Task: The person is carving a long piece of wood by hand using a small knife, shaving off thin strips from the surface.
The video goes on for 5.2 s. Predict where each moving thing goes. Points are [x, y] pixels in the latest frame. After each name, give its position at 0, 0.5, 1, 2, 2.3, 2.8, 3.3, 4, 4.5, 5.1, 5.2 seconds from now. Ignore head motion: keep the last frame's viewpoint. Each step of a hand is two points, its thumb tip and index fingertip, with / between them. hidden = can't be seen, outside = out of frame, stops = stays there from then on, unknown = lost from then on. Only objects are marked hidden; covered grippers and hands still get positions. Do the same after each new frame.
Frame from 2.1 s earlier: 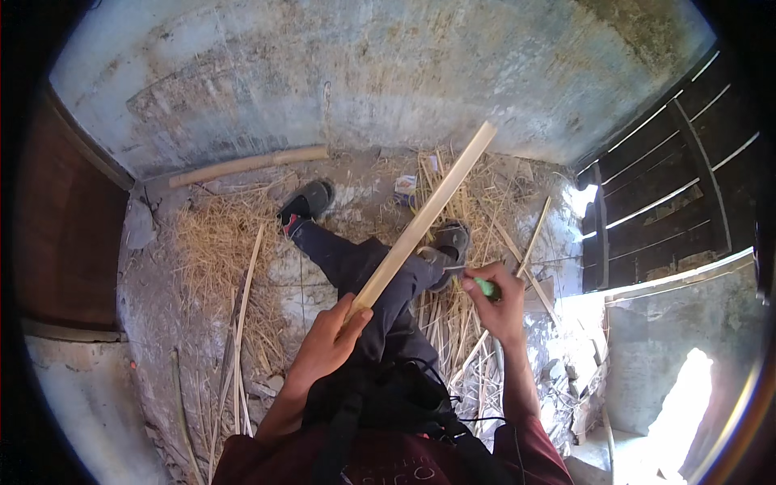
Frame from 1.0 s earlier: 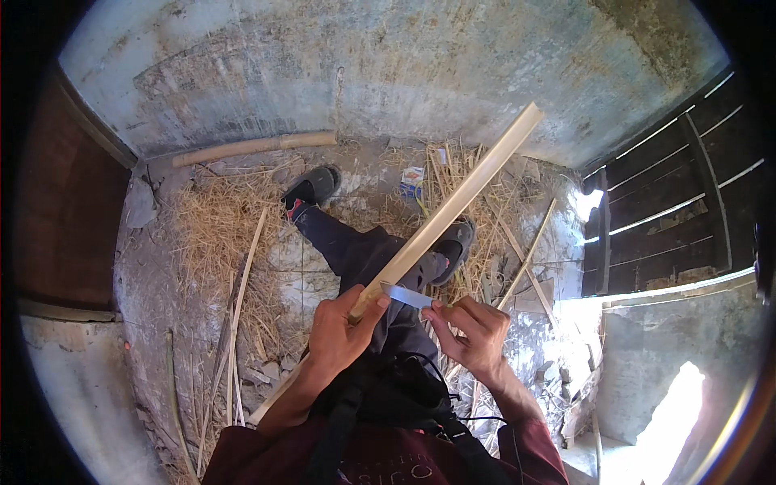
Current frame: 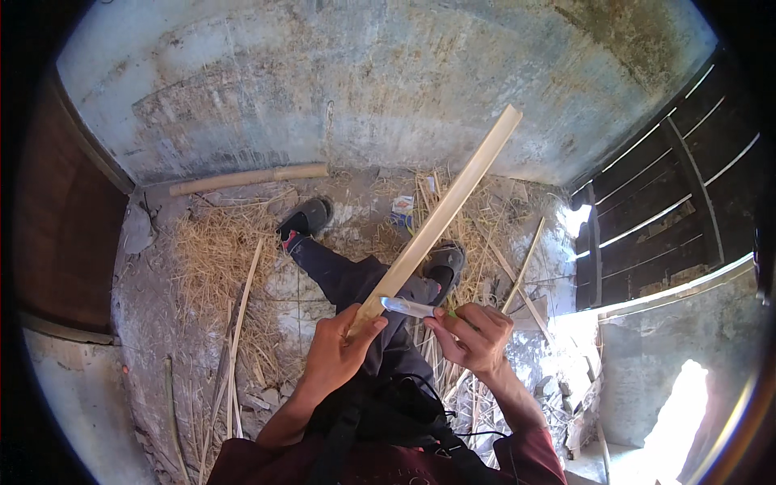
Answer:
long pale bamboo strip: [406, 262] [379, 263] [405, 279] [414, 280] [412, 279] [406, 279] [407, 296] [396, 281] [403, 294] [404, 295] [398, 314]
small knife with green handle: [433, 313] [491, 279] [400, 321] [399, 319] [399, 318] [448, 280] [432, 288] [462, 246] [465, 263] [494, 236] [562, 225]
left hand: [383, 320]/[379, 313] [359, 325]/[355, 328] [386, 333]/[380, 323] [388, 327]/[383, 342] [396, 332]/[386, 338] [388, 335]/[378, 331] [387, 350]/[375, 348] [368, 345]/[359, 338] [374, 354]/[366, 346] [374, 361]/[366, 346] [364, 369]/[357, 355]
right hand: [431, 319]/[441, 317] [485, 285]/[497, 281] [404, 333]/[414, 316] [400, 328]/[412, 326] [401, 327]/[413, 326] [442, 285]/[458, 291] [432, 294]/[449, 302] [463, 250]/[474, 259] [466, 266]/[480, 273] [492, 240]/[498, 246] [558, 221]/[558, 225]

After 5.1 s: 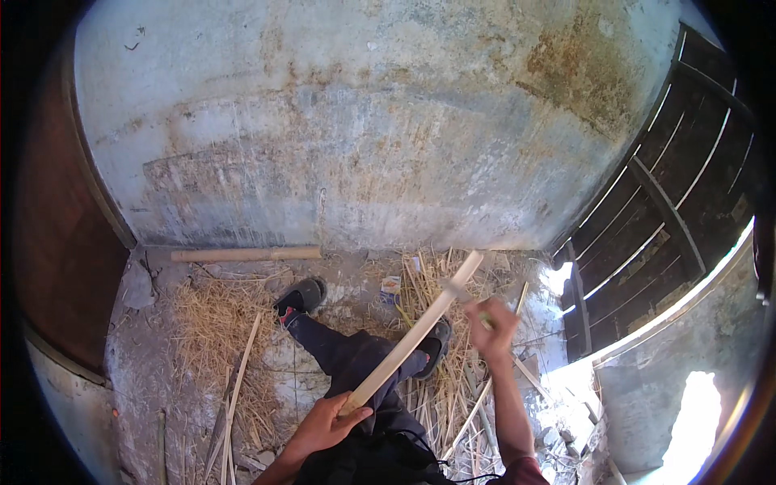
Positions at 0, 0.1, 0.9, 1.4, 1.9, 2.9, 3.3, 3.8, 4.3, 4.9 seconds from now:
long pale bamboo strip: [395, 359] [391, 375] [398, 370] [407, 382] [404, 383] [392, 375] [389, 371] [386, 370] [383, 370] [373, 364]
small knife with green handle: [470, 304] [535, 287] [495, 326] [501, 326] [498, 326] [463, 366] [455, 375] [453, 372] [448, 375] [434, 372]
left hand: [370, 414]/[362, 404] [361, 421]/[355, 411] [374, 414]/[366, 404] [375, 426]/[358, 422] [385, 409]/[377, 396] [395, 382]/[391, 381] [392, 378]/[387, 388] [389, 377]/[380, 390] [391, 367]/[388, 385] [383, 363]/[380, 372]
right hand: [469, 307]/[475, 312] [531, 284]/[531, 288] [476, 323]/[473, 310] [471, 330]/[469, 323] [469, 326]/[471, 320] [462, 375]/[475, 370] [452, 381]/[464, 376] [451, 381]/[462, 381] [449, 384]/[457, 383] [437, 382]/[445, 381]

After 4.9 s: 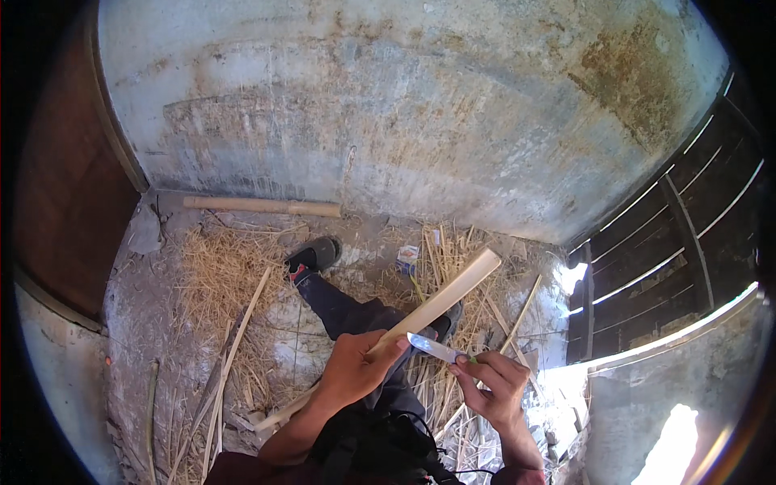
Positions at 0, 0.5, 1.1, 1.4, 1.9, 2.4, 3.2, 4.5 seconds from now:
long pale bamboo strip: [392, 339] [392, 345] [392, 345] [390, 343] [379, 344] [391, 354] [367, 361] [410, 359]
small knife with green handle: [455, 356] [461, 351] [474, 348] [473, 346] [455, 360] [461, 351] [579, 302] [437, 356]
left hand: [403, 340]/[397, 349] [409, 346]/[400, 354] [410, 351]/[402, 350] [403, 348]/[396, 344] [396, 348]/[389, 354] [407, 357]/[392, 372] [387, 361]/[368, 376] [414, 365]/[396, 385]
right hand: [456, 367]/[465, 367] [462, 361]/[472, 363] [472, 357]/[483, 359] [471, 355]/[480, 355] [451, 370]/[463, 368] [457, 357]/[470, 360] [568, 310]/[568, 317] [429, 366]/[450, 364]

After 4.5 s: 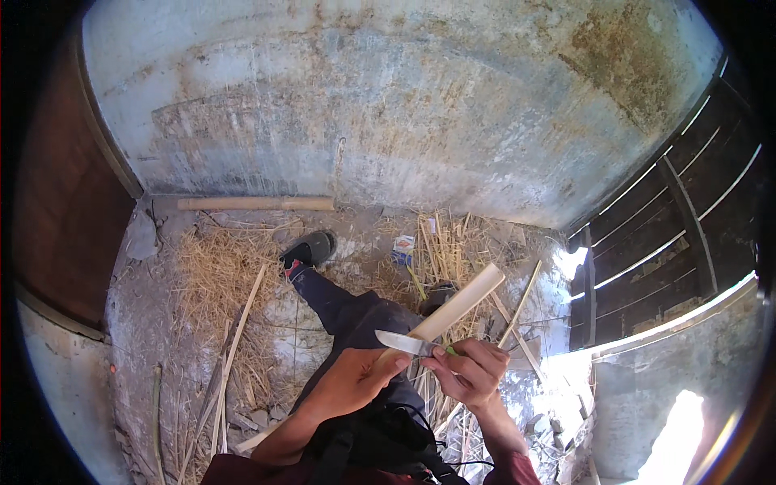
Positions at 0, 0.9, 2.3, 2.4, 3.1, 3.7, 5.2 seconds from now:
long pale bamboo strip: [400, 353] [395, 351] [386, 365] [387, 365] [394, 364] [400, 337] [482, 309]
small knife with green handle: [427, 349] [441, 335] [466, 335] [465, 334] [537, 308] [585, 277] [503, 313]
left hand: [404, 359]/[388, 379] [407, 354]/[384, 380] [391, 372]/[376, 385] [393, 372]/[378, 385] [354, 383]/[343, 346] [318, 365]/[304, 361] [405, 369]/[408, 351]
right hand: [420, 360]/[441, 357] [435, 343]/[451, 341] [448, 339]/[466, 306] [447, 337]/[459, 307] [511, 307]/[502, 304] [572, 273]/[557, 268] [471, 315]/[460, 317]

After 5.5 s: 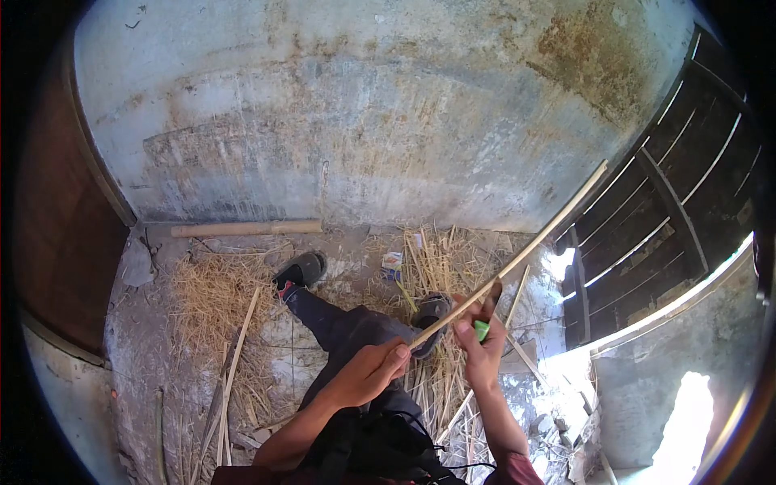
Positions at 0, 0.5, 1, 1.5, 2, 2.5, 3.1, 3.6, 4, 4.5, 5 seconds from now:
long pale bamboo strip: [451, 316] [451, 302] [446, 311] [440, 318] [431, 313] [432, 311] [426, 316] [413, 335] [403, 333] [421, 332] [411, 320]
small knife with green handle: [486, 315] [445, 342] [424, 349] [444, 333] [409, 348] [413, 343] [436, 329] [504, 280] [535, 307] [412, 342] [421, 339]
left hand: [403, 347]/[399, 369] [408, 353]/[398, 365] [410, 364]/[394, 357] [397, 369]/[384, 374] [383, 363]/[385, 386] [385, 362]/[379, 380] [376, 369]/[373, 381] [371, 386]/[370, 391] [362, 378]/[361, 393] [373, 370]/[373, 392] [363, 365]/[361, 384]
right hand: [460, 323]/[461, 305] [438, 354]/[452, 340] [423, 355]/[435, 352] [439, 340]/[448, 338] [407, 361]/[414, 351] [413, 352]/[418, 344] [435, 334]/[446, 335] [500, 284]/[503, 291] [526, 302]/[528, 300] [414, 347]/[425, 333] [419, 349]/[431, 336]

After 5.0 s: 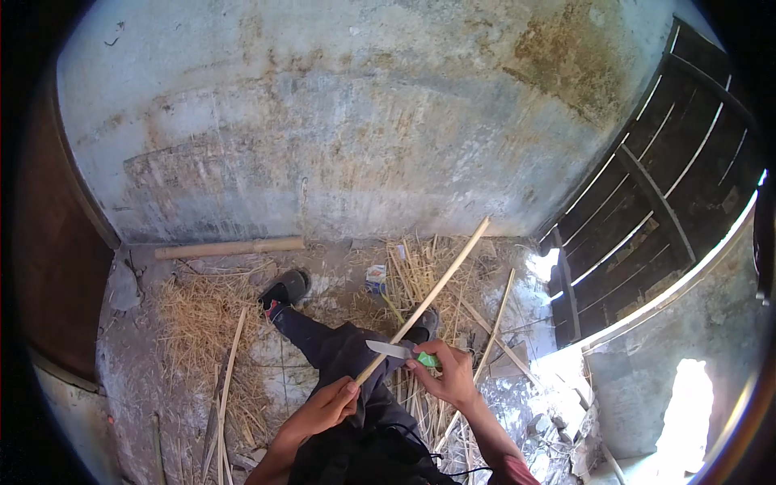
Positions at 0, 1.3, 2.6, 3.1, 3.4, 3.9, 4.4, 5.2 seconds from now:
long pale bamboo strip: [398, 337] [415, 336] [422, 351] [419, 352] [418, 343] [398, 364] [399, 348] [364, 342]
small knife with green handle: [410, 355] [439, 353] [450, 337] [428, 359] [422, 353] [526, 286] [408, 351] [467, 316]
left hand: [354, 384]/[354, 402] [379, 387]/[362, 391] [398, 393]/[378, 388] [387, 395]/[371, 396] [386, 392]/[368, 393] [360, 407]/[346, 408] [371, 389]/[359, 395] [332, 386]/[332, 396]
right hand: [408, 365]/[419, 351] [437, 347]/[438, 335] [443, 332]/[445, 330] [433, 355]/[428, 352] [424, 357]/[416, 342] [512, 281]/[510, 289] [417, 354]/[411, 346] [469, 322]/[466, 321]

